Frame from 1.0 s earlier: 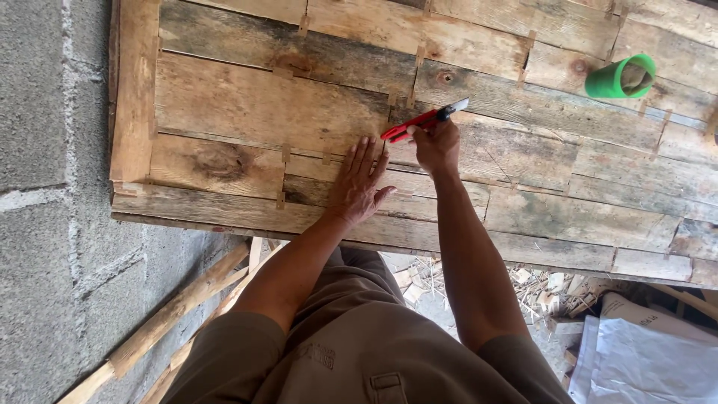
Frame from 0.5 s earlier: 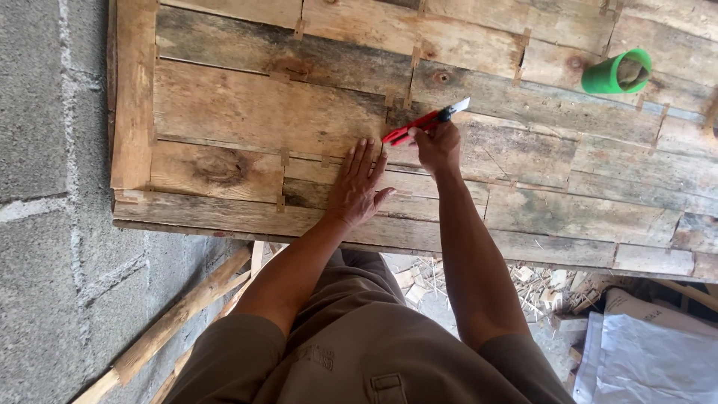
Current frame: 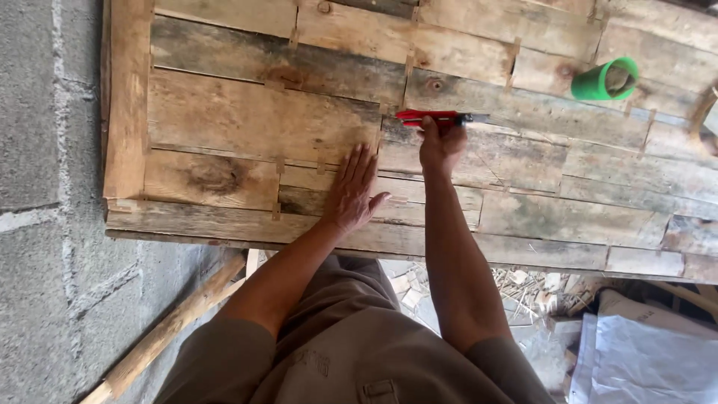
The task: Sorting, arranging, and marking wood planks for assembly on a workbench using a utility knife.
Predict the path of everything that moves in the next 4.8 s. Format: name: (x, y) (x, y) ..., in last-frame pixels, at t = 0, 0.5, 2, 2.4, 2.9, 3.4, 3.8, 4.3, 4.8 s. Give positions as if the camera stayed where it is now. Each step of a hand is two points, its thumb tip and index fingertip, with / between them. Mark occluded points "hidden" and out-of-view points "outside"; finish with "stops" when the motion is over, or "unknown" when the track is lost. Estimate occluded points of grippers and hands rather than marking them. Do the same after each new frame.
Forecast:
red utility knife: (439, 118) (420, 113) (482, 158) (446, 113) (447, 94) (447, 79) (440, 90) (458, 62) (447, 38)
left hand: (391, 191)/(376, 150) (407, 252)/(426, 208) (425, 179)/(430, 124) (401, 260)/(427, 218) (391, 160)/(379, 111) (395, 139)/(375, 87) (400, 140)/(378, 85) (428, 187)/(446, 139) (421, 94)/(392, 47)
right hand: (426, 116)/(435, 114) (410, 113)/(420, 108) (470, 150)/(477, 148) (431, 111)/(437, 109) (434, 92)/(443, 89) (432, 78)/(441, 77) (427, 90)/(431, 88) (447, 60)/(454, 58) (433, 39)/(444, 35)

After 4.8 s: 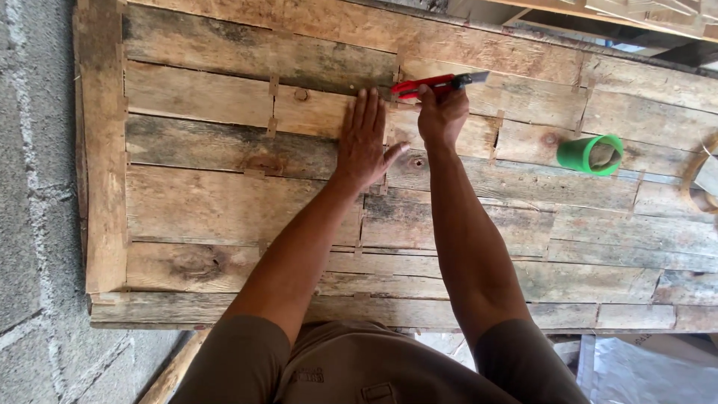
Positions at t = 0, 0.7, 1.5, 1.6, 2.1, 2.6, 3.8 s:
red utility knife: (436, 84) (439, 89) (435, 67) (439, 65) (441, 68) (462, 50) (546, 245)
left hand: (410, 146)/(379, 99) (403, 154)/(380, 86) (404, 155)/(382, 86) (405, 154)/(382, 86) (404, 155)/(382, 86) (408, 146)/(384, 85) (472, 224)/(504, 188)
right hand: (422, 86)/(434, 81) (425, 89)/(433, 87) (423, 65)/(432, 64) (423, 65)/(432, 63) (424, 65)/(432, 63) (445, 50)/(453, 47) (533, 236)/(539, 237)

